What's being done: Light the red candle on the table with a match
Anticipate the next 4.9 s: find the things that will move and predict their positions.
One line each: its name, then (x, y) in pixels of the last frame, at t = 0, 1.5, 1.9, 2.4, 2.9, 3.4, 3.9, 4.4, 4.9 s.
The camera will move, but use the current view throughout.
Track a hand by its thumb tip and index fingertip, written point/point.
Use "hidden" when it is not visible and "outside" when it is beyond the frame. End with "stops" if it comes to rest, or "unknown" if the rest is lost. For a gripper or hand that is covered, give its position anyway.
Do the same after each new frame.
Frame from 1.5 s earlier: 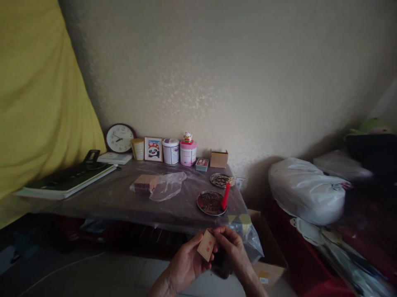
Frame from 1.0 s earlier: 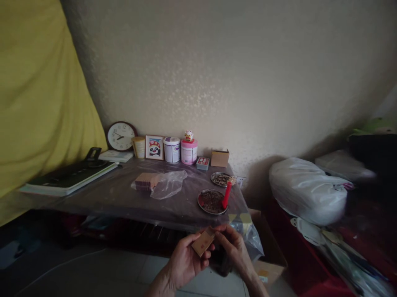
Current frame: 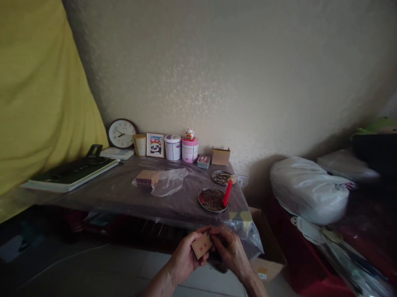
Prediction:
small brown matchbox: (202, 245) (201, 247) (201, 245) (209, 246) (209, 249) (209, 243) stops
wooden matchstick: hidden (209, 240) (208, 236) (214, 234) (215, 235) (224, 222) (221, 228) stops
left hand: (201, 233)/(211, 228) (202, 235)/(209, 233) (202, 233)/(209, 229) (206, 248)/(212, 228) (207, 269)/(215, 233) (209, 261)/(213, 229) (211, 263)/(214, 231) (212, 263)/(214, 232) (212, 258)/(213, 229)
right hand: (213, 235)/(209, 236) (214, 238)/(213, 244) (213, 235)/(211, 233) (218, 232)/(218, 235) (220, 232)/(219, 234) (232, 223)/(233, 227) (227, 228)/(225, 227) stops

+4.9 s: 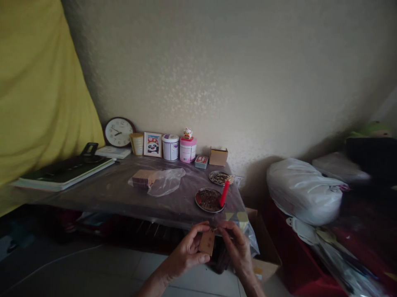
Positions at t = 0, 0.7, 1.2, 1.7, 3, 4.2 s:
small brown matchbox: (207, 243) (203, 236) (202, 234) (199, 230) (201, 232) (201, 233)
left hand: (208, 259)/(209, 230) (206, 247)/(206, 226) (205, 245)/(204, 225) (204, 230)/(202, 225) (205, 237)/(206, 224) (206, 233)/(205, 229)

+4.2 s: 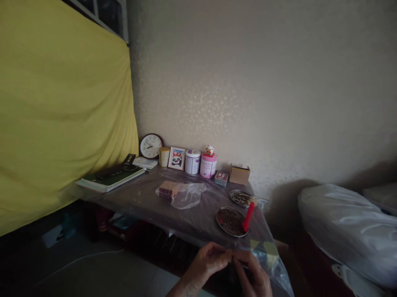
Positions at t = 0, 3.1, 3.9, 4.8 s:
left hand: (230, 258)/(227, 254) (218, 255)/(220, 254) (224, 254)/(228, 253) (222, 255)/(226, 255)

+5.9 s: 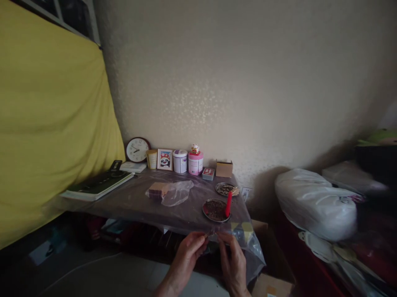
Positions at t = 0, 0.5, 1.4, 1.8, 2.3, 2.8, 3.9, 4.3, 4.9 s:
small brown matchbox: (204, 239) (204, 236) (195, 220) (196, 215) (190, 213) (193, 216) stops
wooden matchstick: (215, 235) (225, 228) (237, 211) (242, 204) (240, 191) (240, 195) (238, 193) stops
left hand: (203, 237)/(206, 234) (201, 234)/(205, 232) (193, 220)/(194, 218) (194, 214)/(196, 212) (187, 213)/(189, 211) stops
right hand: (222, 243)/(218, 241) (231, 232)/(228, 229) unknown

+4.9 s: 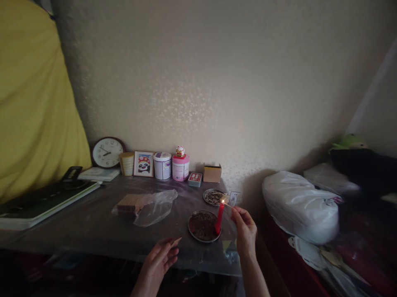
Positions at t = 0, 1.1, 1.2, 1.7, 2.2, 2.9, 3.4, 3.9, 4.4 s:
wooden matchstick: (228, 205) (228, 205) (228, 205) (228, 205) (234, 204) (255, 221) (241, 213) (228, 197) (229, 196)
right hand: (233, 210)/(234, 210) (233, 210)/(234, 210) (233, 210)/(234, 210) (233, 210)/(234, 211) (244, 209)/(244, 214) (260, 220)/(261, 223) (245, 214)/(245, 216) (231, 196)/(231, 196) (233, 194)/(233, 194)

